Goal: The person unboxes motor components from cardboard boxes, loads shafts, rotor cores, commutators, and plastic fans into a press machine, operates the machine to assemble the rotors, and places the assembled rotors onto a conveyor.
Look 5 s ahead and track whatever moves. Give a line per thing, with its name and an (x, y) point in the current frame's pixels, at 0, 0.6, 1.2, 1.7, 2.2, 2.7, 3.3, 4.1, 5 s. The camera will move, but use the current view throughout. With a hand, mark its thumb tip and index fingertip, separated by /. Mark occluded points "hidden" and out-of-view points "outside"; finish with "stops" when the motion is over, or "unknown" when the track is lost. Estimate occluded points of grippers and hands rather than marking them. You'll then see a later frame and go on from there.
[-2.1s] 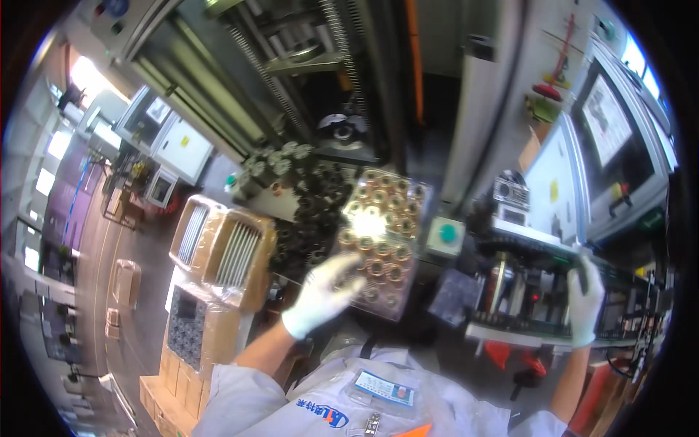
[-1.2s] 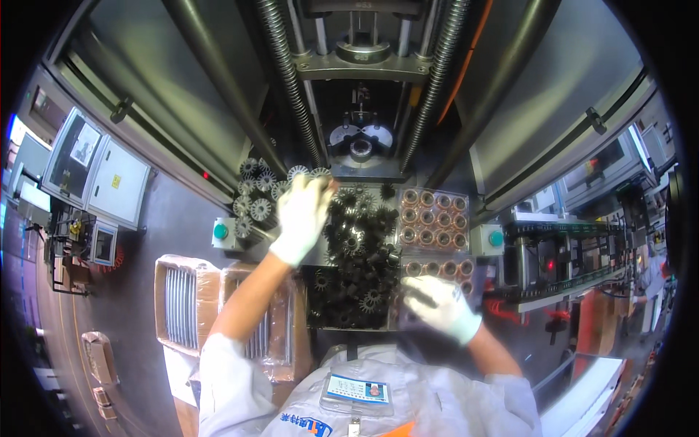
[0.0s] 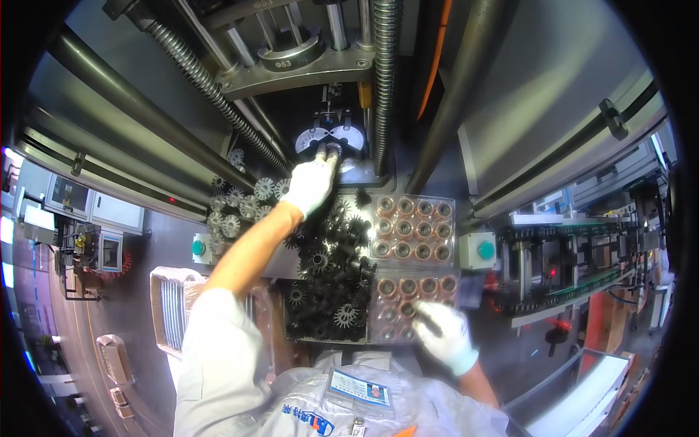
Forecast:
black plastic fan: hidden hidden (315, 245) (333, 277) (335, 243) (391, 255) (349, 153) (329, 112) hidden
slotted steel rotor core: hidden (242, 232) (242, 232) (235, 239) (224, 250) (229, 262) (238, 261) (262, 234) (324, 95)
left hand: (329, 170)/(332, 150) (208, 230)/(202, 203) (227, 253)/(222, 237) (229, 257)/(222, 246) (221, 268)/(211, 261) (226, 284)/(212, 275) (235, 281)/(222, 273) (259, 257)/(242, 246) (329, 109)/(318, 89)
right hand: (416, 325)/(419, 306) (380, 334)/(379, 314) (328, 254)/(317, 243) (348, 278)/(342, 263) (347, 245)/(346, 219) (397, 264)/(379, 224) (352, 152)/(350, 136) (343, 109)/(335, 100) (400, 229)/(397, 212)

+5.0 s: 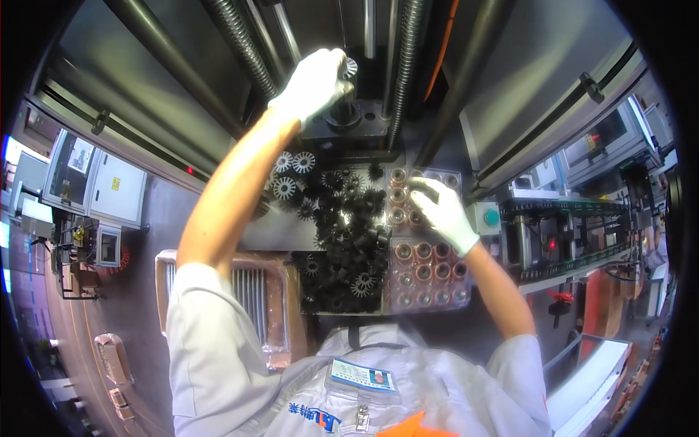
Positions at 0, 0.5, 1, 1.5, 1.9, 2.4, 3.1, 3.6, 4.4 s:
slotted steel rotor core: (343, 74) (343, 98) stops
black plastic fan: hidden hidden hidden (296, 215) (353, 94) (340, 92) hidden hidden hidden
steel shaft: hidden hidden hidden hidden (263, 306) (252, 251) (329, 31) (314, 42) (325, 45)
left hand: (348, 86)/(338, 68) (346, 108)/(336, 94) (249, 253)/(243, 245) (279, 296)/(268, 290) (269, 322)/(270, 317) (262, 263)/(260, 260) (351, 35)/(351, 44) (332, 11)/(313, 28) (418, 282)/(419, 272)
right hand: (414, 196)/(409, 182) (402, 217)/(398, 202) (312, 217)/(307, 211) (307, 222)/(294, 218) (359, 98)/(354, 86) (355, 91)/(345, 71) (446, 212)/(439, 193) (494, 239)/(496, 219) (488, 250)/(490, 234)

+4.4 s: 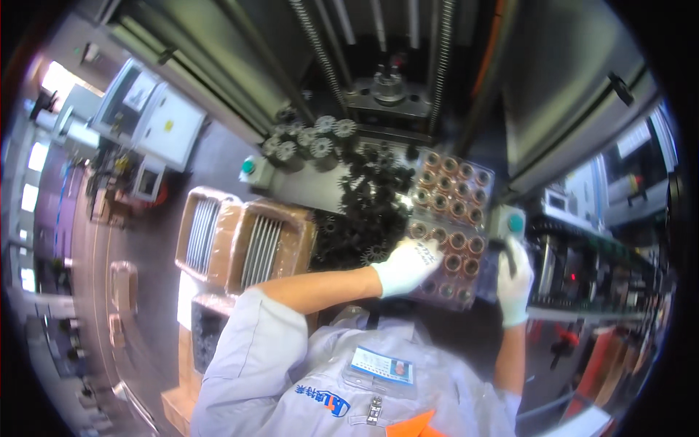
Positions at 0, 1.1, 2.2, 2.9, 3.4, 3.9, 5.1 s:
copper commutator: hidden (244, 376) (213, 351) (191, 387) (204, 403) (192, 340) (310, 240)
slotted steel rotor core: hidden (221, 341) (272, 188) hidden hidden hidden hidden
slotted steel rotor core: hidden hidden hidden (210, 349) (218, 360) (229, 234) hidden
left hand: (427, 270)/(431, 260) (248, 381)/(244, 379) (214, 356)/(211, 350) (192, 392)/(193, 389) (202, 406)/(206, 400) (194, 346)/(195, 340) (304, 248)/(309, 242)
right hand: (504, 257)/(510, 241) (234, 337)/(231, 350) (264, 202)/(268, 182) (223, 345)/(218, 353) (239, 366)/(229, 366) (229, 271)/(224, 251) (383, 104)/(416, 87)

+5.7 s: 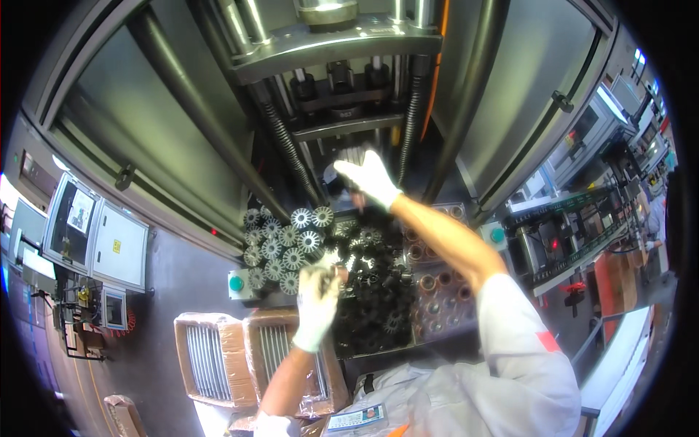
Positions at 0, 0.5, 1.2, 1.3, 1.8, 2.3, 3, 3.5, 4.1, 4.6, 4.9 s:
slotted steel rotor core: (352, 164) (553, 240) (610, 209) (611, 212) (607, 210) hidden hidden hidden hidden hidden hidden
copper commutator: (340, 275) hidden hidden hidden hidden hidden hidden (360, 182) hidden hidden hidden
black plastic fan: hidden hidden hidden hidden hidden hidden hidden hidden (401, 243) (357, 142) (356, 150)
slotted steel rotor core: (291, 284) (291, 284) (291, 284) (291, 284) (291, 284) (291, 284) (291, 284) (291, 284) (294, 286) (301, 290) (311, 263)
left hand: (345, 278)/(338, 274) (352, 177)/(345, 172) (318, 181)/(315, 169) (323, 184)/(315, 175) (346, 195)/(330, 190) (337, 200)/(327, 183) (350, 199)/(349, 177) (240, 297)/(235, 275) (299, 299)/(297, 284) (307, 308)/(291, 301) (319, 279)/(300, 273)
right hand: (348, 168)/(360, 157) (546, 246)/(557, 234) (603, 212)/(609, 204) (607, 211)/(610, 205) (603, 212)/(606, 205) (597, 214)/(608, 202) (524, 247)/(527, 225) (407, 264)/(393, 256) (404, 245)/(394, 234) (366, 143)/(356, 132) (366, 144)/(357, 136)

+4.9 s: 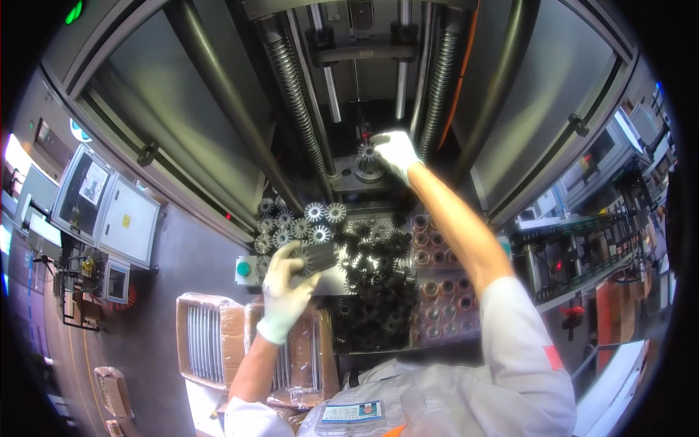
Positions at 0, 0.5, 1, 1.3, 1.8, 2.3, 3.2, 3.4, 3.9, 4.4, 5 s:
slotted steel rotor core: (313, 258) (354, 152) (367, 137) (364, 134) (369, 153) (368, 161) stops
black plastic fan: hidden hidden hidden hidden (397, 262) (404, 258) (389, 177) (374, 147) (366, 151) hidden hidden
steel shaft: hidden hidden hidden hidden hidden hidden hidden (280, 344) (270, 341) (360, 99) (364, 96)
left hand: (319, 274)/(302, 266) (359, 166)/(346, 154) (367, 150)/(360, 133) (368, 144)/(357, 131) (374, 164)/(365, 151) (312, 228)/(304, 214) (295, 341)/(284, 338) (288, 354)/(284, 350) (283, 351)/(281, 343) (376, 120)/(377, 125) (378, 82)/(357, 100)
right hand: (378, 148)/(371, 140) (393, 277)/(384, 253) (390, 287)/(387, 280) (392, 286)/(382, 275) (399, 262)/(392, 255) (412, 259)/(405, 247) (388, 176)/(382, 163) (380, 146)/(375, 135) (387, 166)/(367, 148) (447, 239)/(439, 225) (508, 260)/(507, 246)

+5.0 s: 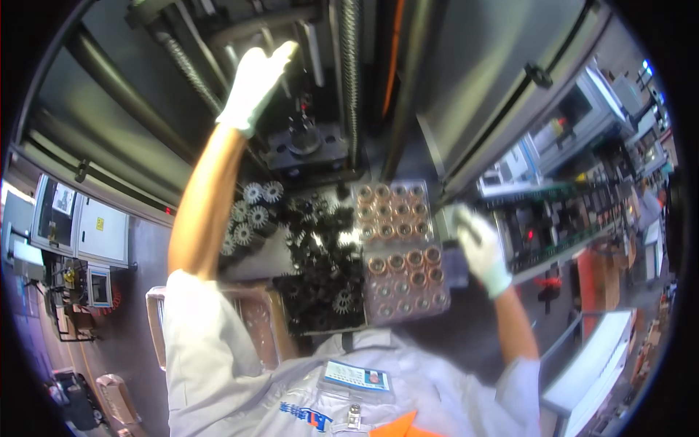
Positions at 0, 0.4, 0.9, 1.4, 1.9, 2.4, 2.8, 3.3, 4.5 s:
copper commutator: (417, 279) (417, 279) (417, 279) (351, 383) outside outside hidden hidden hidden
yellow utility knife: hidden hidden hidden (202, 427) (202, 427) (202, 427) (199, 402) outside outside
left hand: (292, 50)/(274, 73) (340, 302)/(343, 284) (397, 319)/(393, 303) (357, 395)/(343, 388) outside outside outside outside outside
right hand: (463, 232)/(462, 215) (461, 234)/(455, 223) (455, 229)/(451, 214) (363, 360)/(347, 358) outside (188, 365)/(182, 366) (204, 353)/(195, 345) outside outside

